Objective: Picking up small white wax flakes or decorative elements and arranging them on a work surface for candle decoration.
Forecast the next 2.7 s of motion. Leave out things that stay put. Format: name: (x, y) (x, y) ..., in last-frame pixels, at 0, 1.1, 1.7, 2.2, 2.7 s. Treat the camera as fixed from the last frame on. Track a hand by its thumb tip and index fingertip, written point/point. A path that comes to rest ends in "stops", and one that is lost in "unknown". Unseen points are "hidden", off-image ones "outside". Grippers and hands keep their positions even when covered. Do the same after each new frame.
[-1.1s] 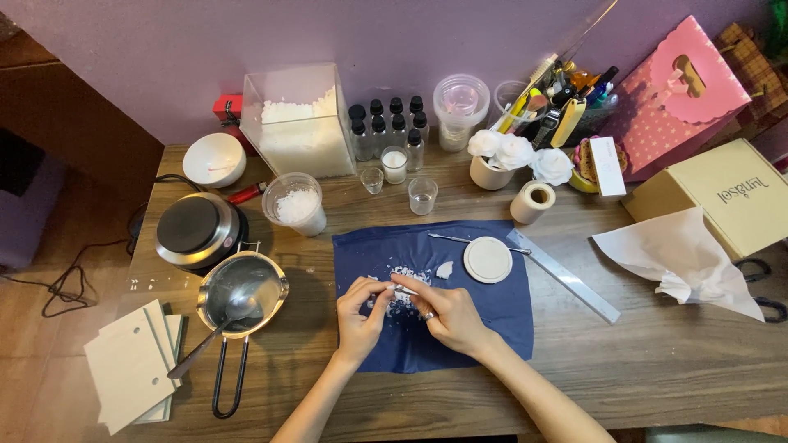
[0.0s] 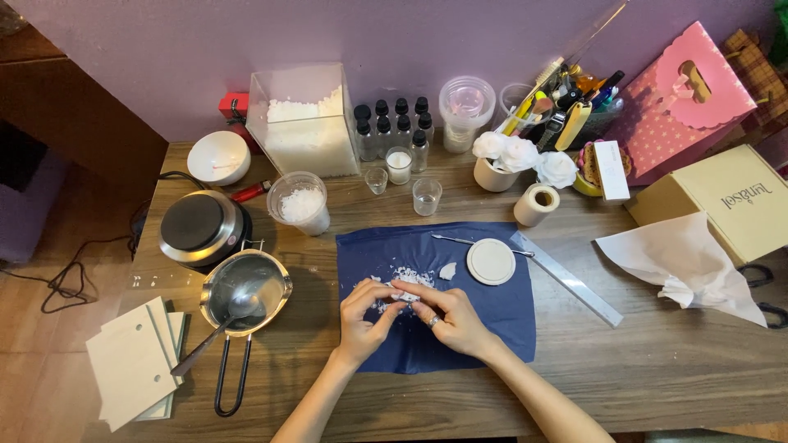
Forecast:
left hand: (405, 299)/(403, 296) (395, 286)/(402, 291) (389, 292)/(396, 312) (394, 298)/(401, 314) (394, 300)/(398, 313)
right hand: (409, 300)/(389, 279) (414, 302)/(399, 279) (413, 305)/(394, 289) (412, 305)/(399, 292) (412, 304)/(397, 295)

